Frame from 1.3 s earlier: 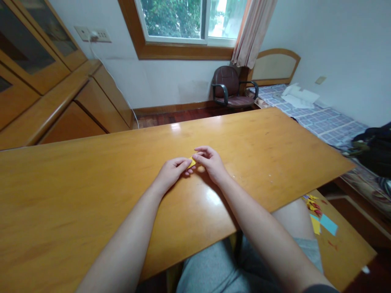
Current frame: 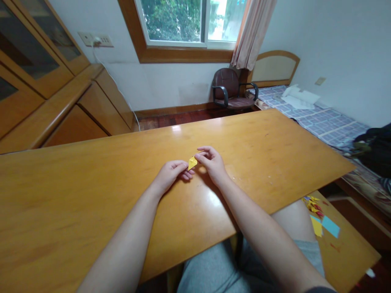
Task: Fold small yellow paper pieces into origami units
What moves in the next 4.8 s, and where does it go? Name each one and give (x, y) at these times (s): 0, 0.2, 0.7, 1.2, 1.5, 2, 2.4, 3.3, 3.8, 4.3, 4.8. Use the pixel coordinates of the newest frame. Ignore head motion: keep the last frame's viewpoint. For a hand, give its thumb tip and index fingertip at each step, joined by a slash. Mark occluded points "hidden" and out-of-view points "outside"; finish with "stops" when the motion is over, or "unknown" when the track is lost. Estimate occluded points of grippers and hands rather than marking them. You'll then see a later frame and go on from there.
left hand: (191, 165)/(192, 172) (191, 164)/(190, 169) (187, 160)/(185, 166) (189, 163)/(186, 168) stops
right hand: (196, 156)/(199, 151) (195, 157)/(197, 151) (191, 164)/(188, 162) (190, 165)/(189, 162) (191, 165)/(190, 162) (192, 163)/(198, 151) (192, 161)/(199, 149) (194, 159)/(199, 147) stops

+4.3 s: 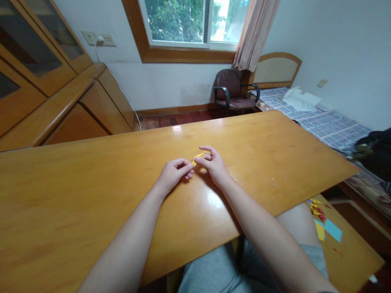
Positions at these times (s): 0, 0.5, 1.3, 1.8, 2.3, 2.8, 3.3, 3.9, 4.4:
left hand: (195, 166)/(192, 170) (194, 166)/(190, 170) (194, 164)/(192, 167) (192, 161)/(191, 164) stops
right hand: (195, 159)/(200, 149) (196, 159)/(201, 147) (197, 158)/(201, 151) (198, 157)/(201, 150) (198, 157)/(201, 150) (194, 163)/(192, 158) stops

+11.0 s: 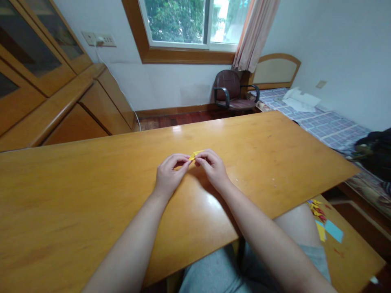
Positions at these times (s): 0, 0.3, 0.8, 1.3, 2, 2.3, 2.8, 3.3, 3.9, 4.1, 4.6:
right hand: (198, 159)/(196, 163) (198, 160)/(196, 163) (196, 160)/(194, 162) (196, 160)/(195, 159) (196, 160)/(201, 147) stops

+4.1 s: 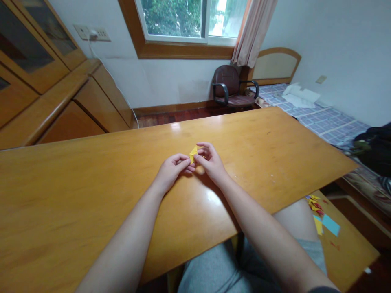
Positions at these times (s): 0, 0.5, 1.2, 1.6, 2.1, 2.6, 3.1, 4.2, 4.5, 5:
right hand: (195, 156)/(198, 146) (195, 157)/(197, 146) (193, 158)/(196, 146) (193, 157)/(196, 146) (193, 157)/(197, 146) (194, 159)/(193, 158) stops

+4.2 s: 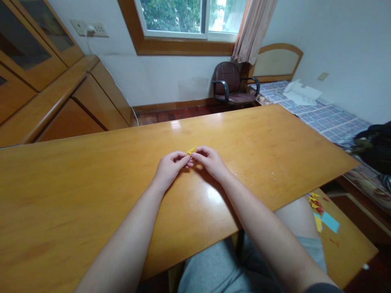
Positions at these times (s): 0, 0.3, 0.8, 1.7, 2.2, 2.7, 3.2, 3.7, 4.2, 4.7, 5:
right hand: (192, 155)/(193, 156) (192, 154)/(193, 156) (191, 156)/(193, 157) (193, 155)/(193, 157) (193, 155)/(196, 150) (192, 154)/(199, 145) (193, 154)/(199, 144) stops

